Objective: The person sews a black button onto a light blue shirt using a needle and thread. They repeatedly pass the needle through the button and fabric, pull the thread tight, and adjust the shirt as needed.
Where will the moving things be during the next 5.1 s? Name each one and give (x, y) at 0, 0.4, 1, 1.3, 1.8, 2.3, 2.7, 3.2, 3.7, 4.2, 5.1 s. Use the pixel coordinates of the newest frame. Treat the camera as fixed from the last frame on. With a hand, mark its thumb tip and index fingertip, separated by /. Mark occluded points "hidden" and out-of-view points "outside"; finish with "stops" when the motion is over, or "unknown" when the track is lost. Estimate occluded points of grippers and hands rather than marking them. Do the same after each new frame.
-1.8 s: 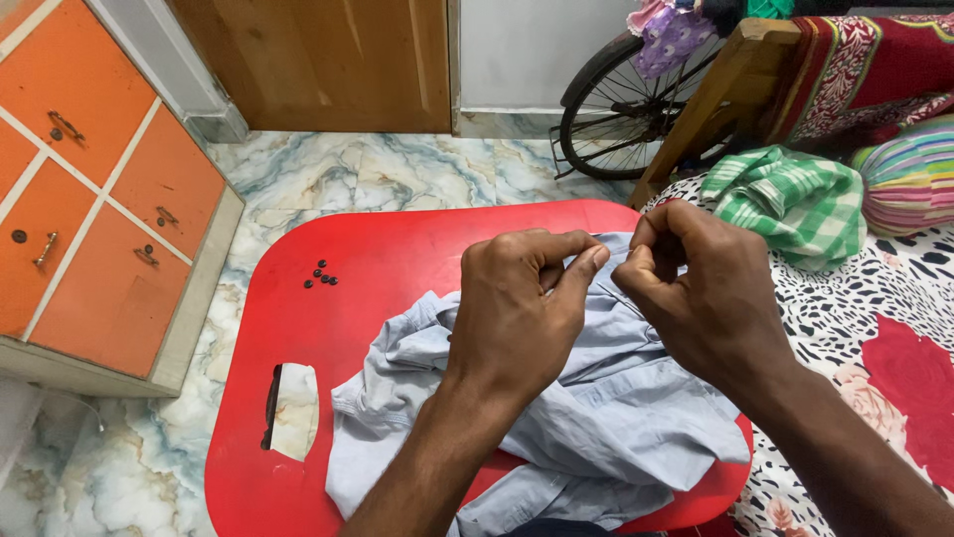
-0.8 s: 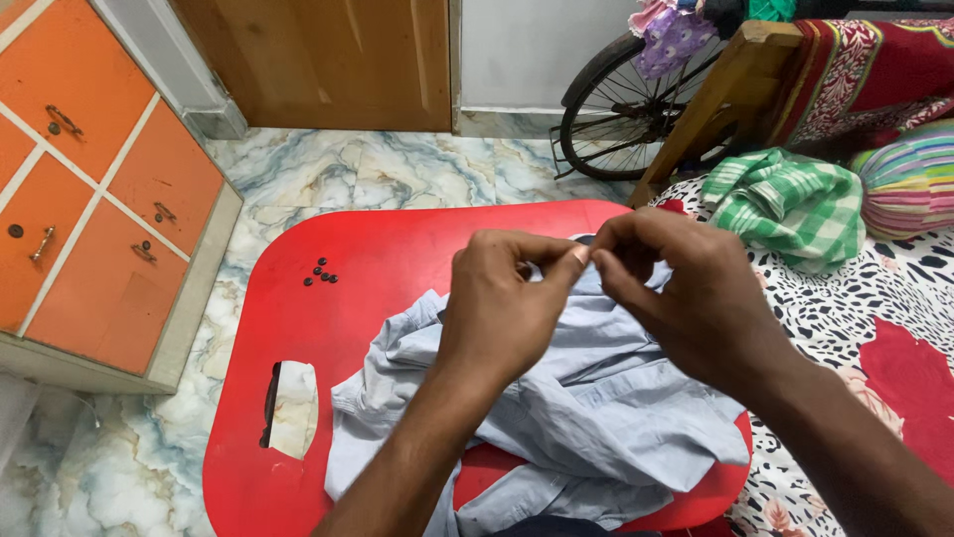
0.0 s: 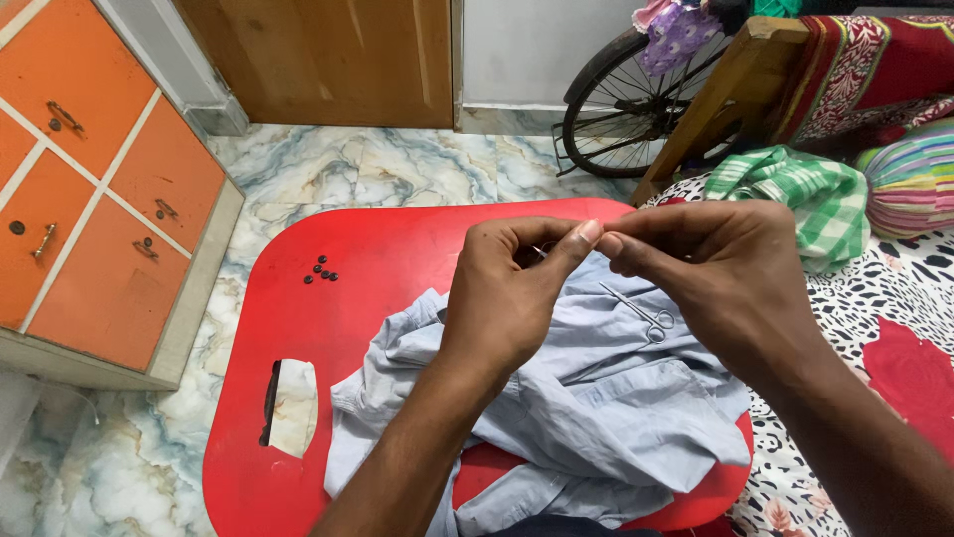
sewing needle with white thread: (599, 233) (590, 250) (593, 238) (596, 233) (600, 234) (603, 240) (621, 249) (607, 238) (568, 248) (532, 325) (489, 309)
left hand: (597, 224)/(605, 241) (587, 249)/(576, 262) (588, 237)/(584, 249) (595, 247)/(581, 258) (597, 250)/(599, 246) (604, 247)/(611, 254) (601, 247)/(598, 257) (577, 248)/(576, 254) (560, 260)/(556, 276) (517, 324)/(509, 336) (497, 269)/(511, 280)
right hand: (615, 246)/(609, 227) (604, 261)/(605, 242) (610, 254)/(602, 237) (611, 255)/(612, 245) (614, 253)/(608, 233) (616, 263)/(605, 241) (639, 261)/(645, 252) (651, 252)/(647, 242) (602, 295)/(598, 211) (704, 307)/(704, 296) (501, 307)/(497, 290)

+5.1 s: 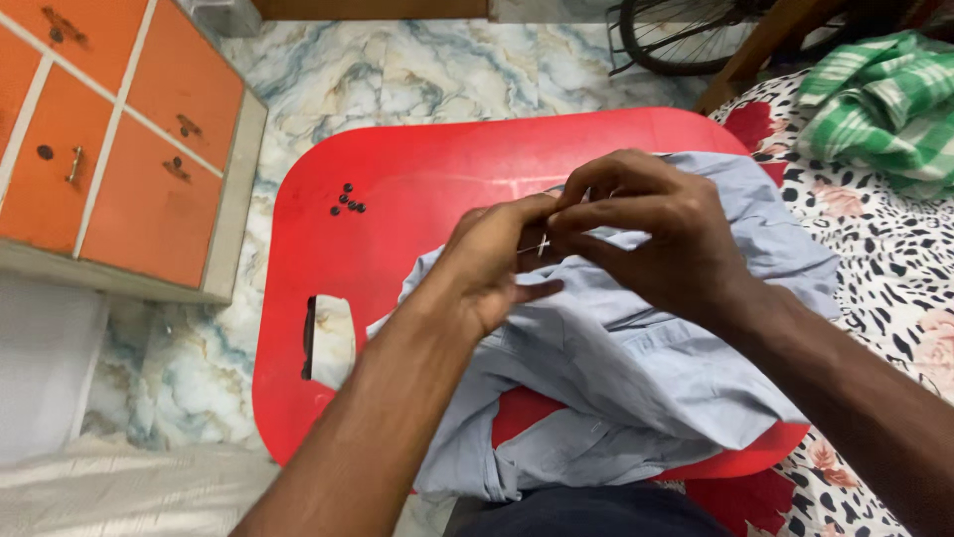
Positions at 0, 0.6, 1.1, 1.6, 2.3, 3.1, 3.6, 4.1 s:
light blue shirt: (611, 336) (599, 327) (617, 350) (601, 335) (591, 337) (594, 333) (585, 331) (595, 332)
sewing needle with white thread: (544, 243) (624, 214) (590, 315) hidden hidden hidden hidden hidden
left hand: (553, 195)/(569, 208) (532, 243)/(523, 262) (572, 297)/(552, 293) (521, 367)/(514, 348) (463, 333)/(468, 317) (487, 276)/(495, 266) (458, 220)/(452, 184) (481, 341)/(510, 316)
right hand: (559, 243)/(557, 223) (636, 223)/(635, 211) (603, 307)/(605, 314) (605, 391)/(602, 389) (609, 380)/(610, 378) (622, 341)/(622, 340) (651, 324)/(654, 324) (730, 373)/(736, 375)

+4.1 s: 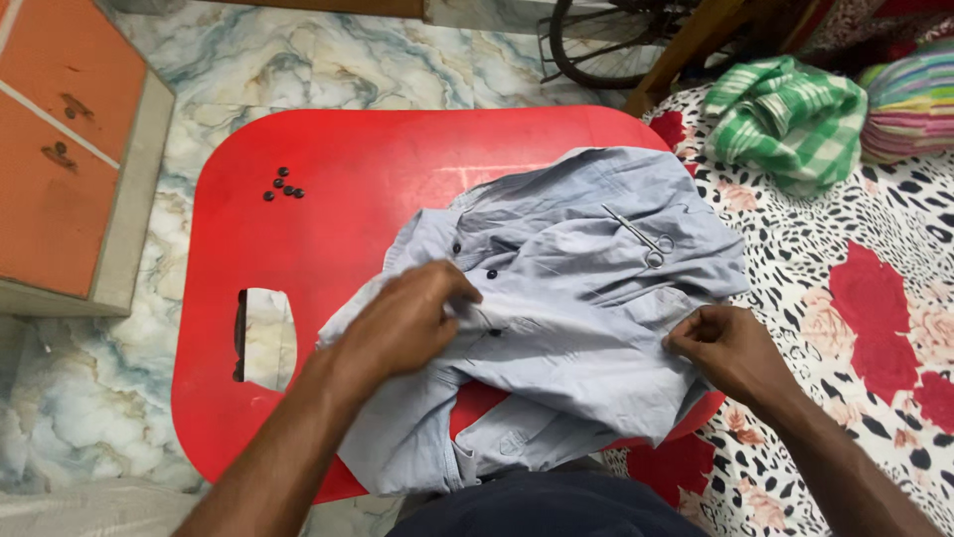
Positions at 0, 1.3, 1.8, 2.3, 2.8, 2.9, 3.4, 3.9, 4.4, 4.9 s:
light blue shirt: (552, 313) (580, 317) (583, 309) (588, 314) (580, 313) (579, 313) (586, 314) (580, 306) (581, 317) (573, 336)
sewing needle with white thread: hidden (574, 274) (582, 263) (556, 286) (575, 271) (582, 267) (576, 263) (588, 250) (554, 282) (551, 308)
left hand: (448, 319)/(476, 295) (567, 270)/(553, 239) (565, 279)/(561, 271) (566, 287)/(558, 284) (567, 275)/(557, 279) (565, 277)/(554, 281) (561, 280)/(542, 267) (557, 270)/(540, 256) (546, 277)/(516, 269) (528, 302)/(519, 288)
right hand: (671, 345)/(675, 348) (586, 265)/(581, 266) (596, 272)/(593, 268) (573, 289)/(568, 292) (588, 266)/(581, 268) (589, 266)/(583, 266) (597, 253)/(593, 256) (607, 260)/(605, 247) (580, 292)/(566, 278) (570, 318)/(559, 309)

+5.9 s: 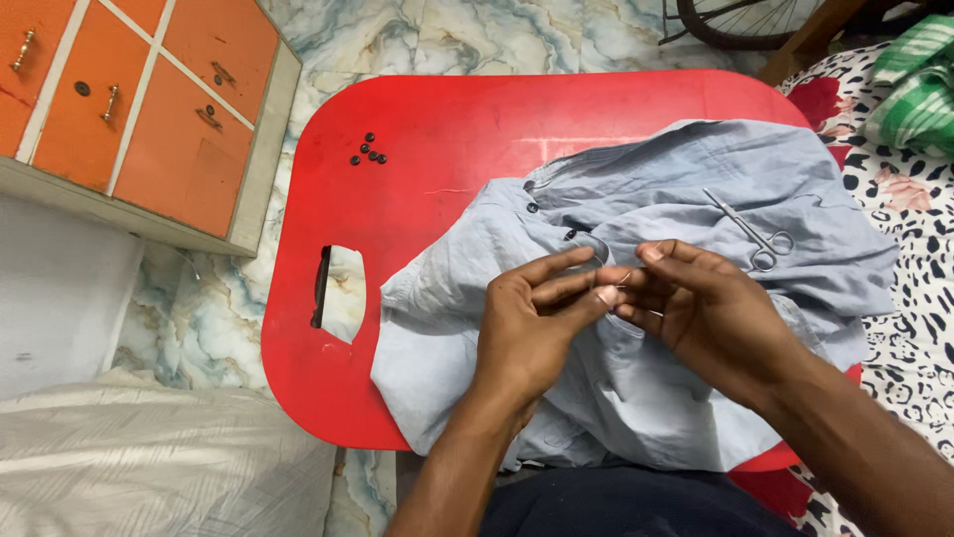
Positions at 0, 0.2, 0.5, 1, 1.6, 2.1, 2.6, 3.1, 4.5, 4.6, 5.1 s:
light blue shirt: (626, 328) (628, 297) (630, 300) (627, 302) (622, 307) (622, 308) (627, 308) (626, 306) (615, 321) stops
sewing needle with white thread: (626, 277) (681, 235) (628, 252) (595, 261) (594, 263) (600, 266) (606, 264) (616, 263) (608, 281) (610, 278) (608, 270)
left hand: (607, 294)/(593, 254) (582, 276)/(575, 250) (575, 266)/(564, 247) (577, 269)/(568, 245) (583, 270)/(582, 250) (584, 263)/(574, 241) (599, 266)/(587, 249) (607, 267)/(591, 251) (577, 279)/(570, 266) (580, 281)/(573, 265) (576, 274)/(571, 254)
right hand: (659, 252)/(640, 260) (695, 217)/(680, 227) (655, 263)/(638, 253) (605, 274)/(607, 262) (607, 277)/(616, 264) (605, 273)/(609, 261) (615, 271)/(611, 261) (621, 274)/(609, 263) (633, 271)/(619, 262) (634, 266)/(623, 260) (637, 265)/(629, 256)

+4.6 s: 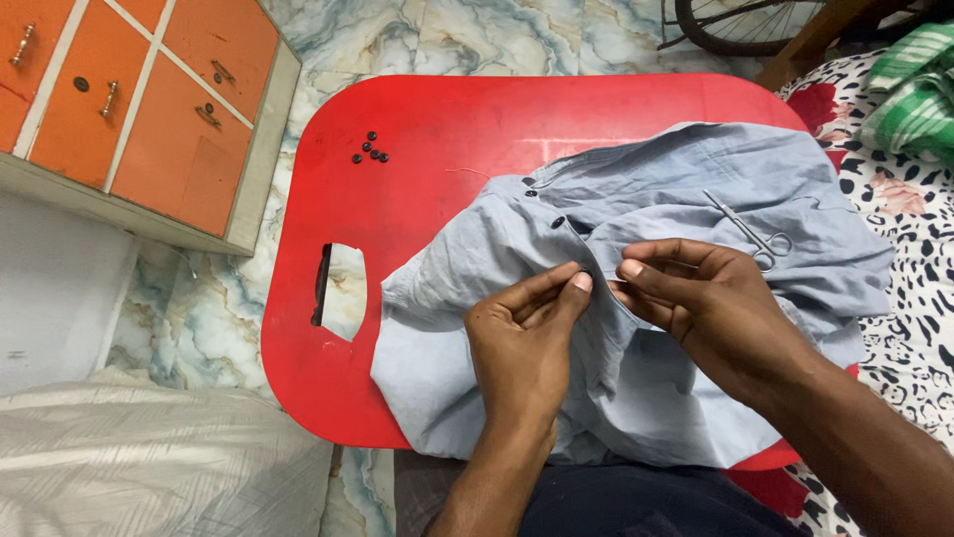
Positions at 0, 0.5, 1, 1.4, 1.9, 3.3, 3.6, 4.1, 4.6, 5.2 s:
light blue shirt: (619, 321) (620, 317) (619, 314) (624, 313) (620, 312) (624, 313) (624, 311) (623, 311) (630, 313) (635, 306)
sewing needle with white thread: (614, 279) (612, 270) (622, 257) (630, 256) (626, 257) (637, 245) (634, 241) (633, 242) (639, 249) (642, 252)
black button: hidden (587, 267) hidden hidden hidden (600, 238) (604, 238) (604, 239) (611, 244) (619, 249)
left hand: (585, 281)/(577, 265) (581, 273)/(576, 254) (589, 264)/(574, 241) (596, 261)/(580, 237) (593, 259)/(580, 240) (606, 246)/(606, 222) (594, 241)/(605, 225) (600, 244)/(606, 227) (619, 253)/(602, 239) (611, 247)/(611, 242)
right hand: (638, 267)/(627, 261) (641, 266)/(633, 257) (646, 259)/(644, 238) (657, 253)/(661, 239) (652, 257)/(658, 235) (645, 267)/(625, 244) (647, 264)/(626, 246) (643, 261)/(623, 243) (648, 257)/(657, 233) (654, 269)/(648, 247)

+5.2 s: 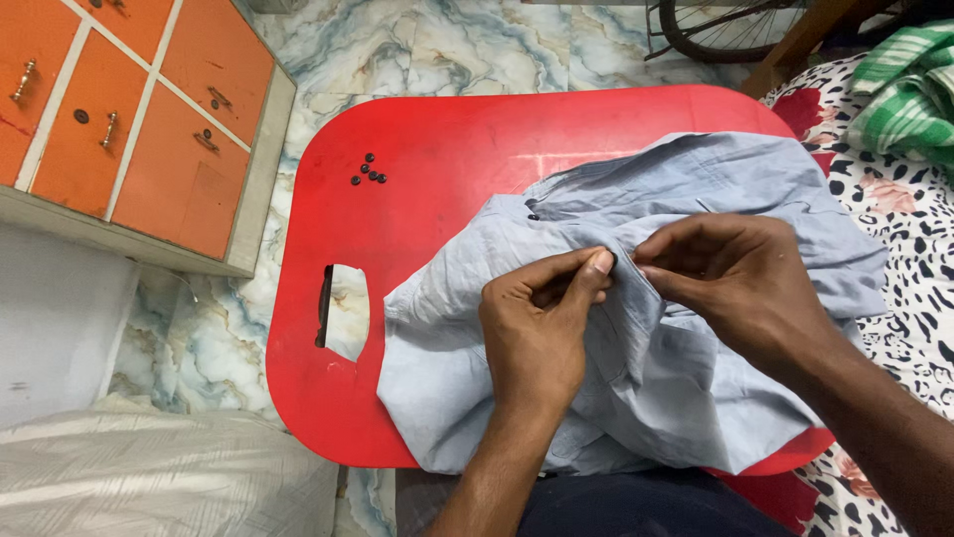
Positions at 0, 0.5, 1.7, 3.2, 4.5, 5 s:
light blue shirt: (629, 316) (618, 313) (623, 326) (607, 318) (621, 313) (623, 315)
sewing needle with white thread: (634, 263) (607, 253) (634, 245) (809, 193) (580, 220) (582, 216)
left hand: (603, 259)/(603, 254) (589, 244)/(592, 252) (633, 256)/(599, 222) (532, 239)/(528, 230) (548, 229)/(558, 218) (553, 230)/(560, 217)
right hand: (647, 279)/(639, 258) (620, 268)/(606, 247) (643, 262)/(644, 249) (898, 169)/(886, 170) (595, 241)/(569, 232) (601, 244)/(577, 229)

